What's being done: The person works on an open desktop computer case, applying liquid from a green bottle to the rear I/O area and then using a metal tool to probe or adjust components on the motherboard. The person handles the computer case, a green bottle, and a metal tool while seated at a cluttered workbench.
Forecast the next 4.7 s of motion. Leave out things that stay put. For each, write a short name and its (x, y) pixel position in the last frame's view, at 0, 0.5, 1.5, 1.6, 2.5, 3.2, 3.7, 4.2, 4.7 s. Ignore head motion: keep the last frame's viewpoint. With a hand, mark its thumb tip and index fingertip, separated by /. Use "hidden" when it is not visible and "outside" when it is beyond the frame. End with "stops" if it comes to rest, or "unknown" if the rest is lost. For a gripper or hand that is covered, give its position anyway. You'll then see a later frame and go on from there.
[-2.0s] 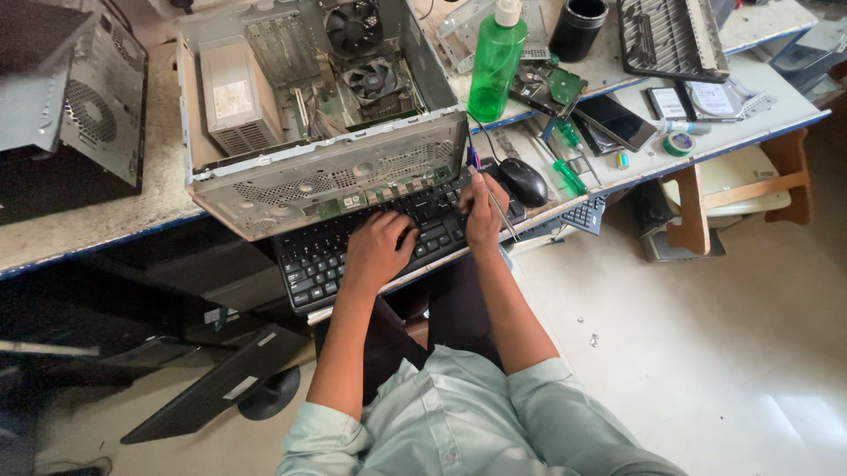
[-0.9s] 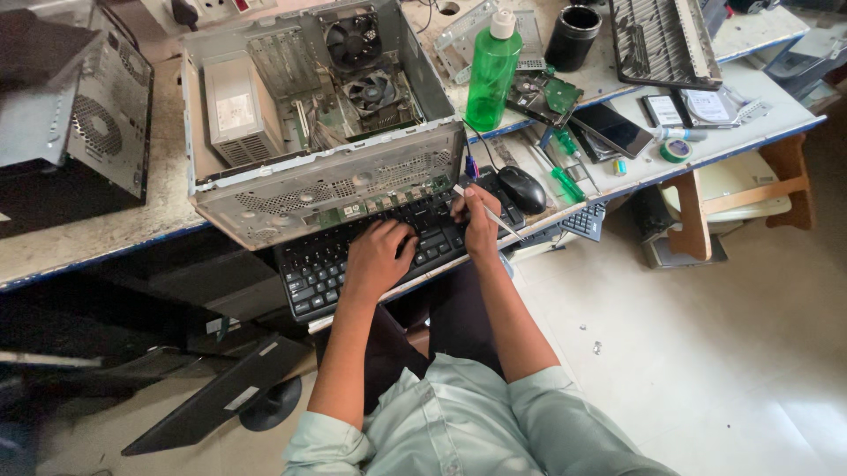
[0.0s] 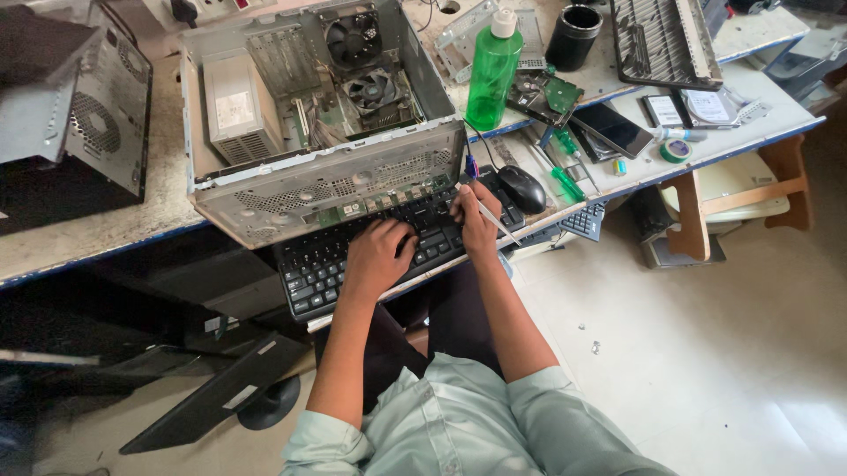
metal tweezers: (487, 213) (496, 216) (469, 240) (465, 247) (522, 337) (522, 245) (492, 245) (471, 209) (466, 201)
left hand: (414, 238)/(408, 237) (414, 237)/(407, 235) (387, 231)/(383, 226) (383, 233)/(379, 228) (426, 272)/(428, 253) (454, 247)/(450, 227) (436, 236)/(432, 218) (413, 227)/(406, 215) (414, 218)/(407, 208)
right hand: (466, 186)/(457, 205) (479, 182)/(464, 190) (448, 195)/(447, 213) (441, 201)/(442, 219) (520, 280)/(500, 270) (519, 197)/(527, 208) (487, 200)/(497, 194) (444, 176)/(453, 176) (441, 168)/(447, 171)

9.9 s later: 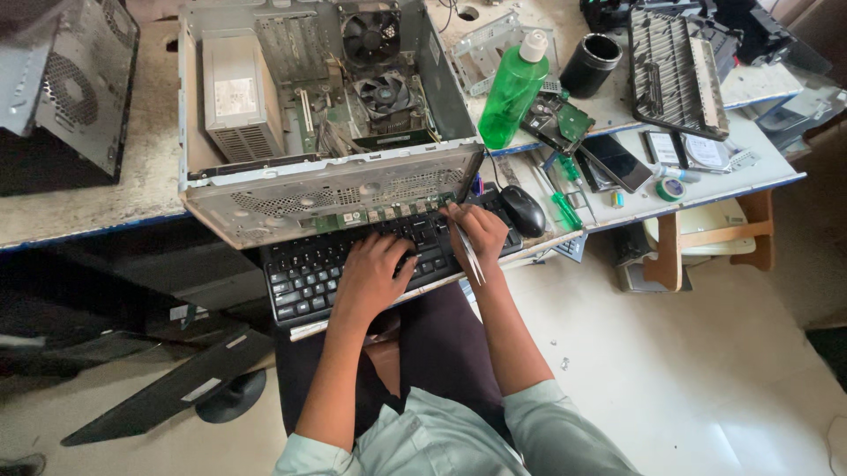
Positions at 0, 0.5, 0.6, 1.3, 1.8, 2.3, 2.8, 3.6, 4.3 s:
metal tweezers: (470, 253) (466, 253) (468, 253) (518, 208) (477, 207) (483, 202) (472, 200) hidden hidden
right hand: (446, 208)/(452, 211) (444, 210)/(449, 212) (444, 211)/(449, 209) (481, 201)/(480, 216) (471, 206)/(473, 219) (471, 206)/(472, 207) (463, 210)/(473, 194) (459, 214)/(464, 213) (461, 214)/(465, 212)

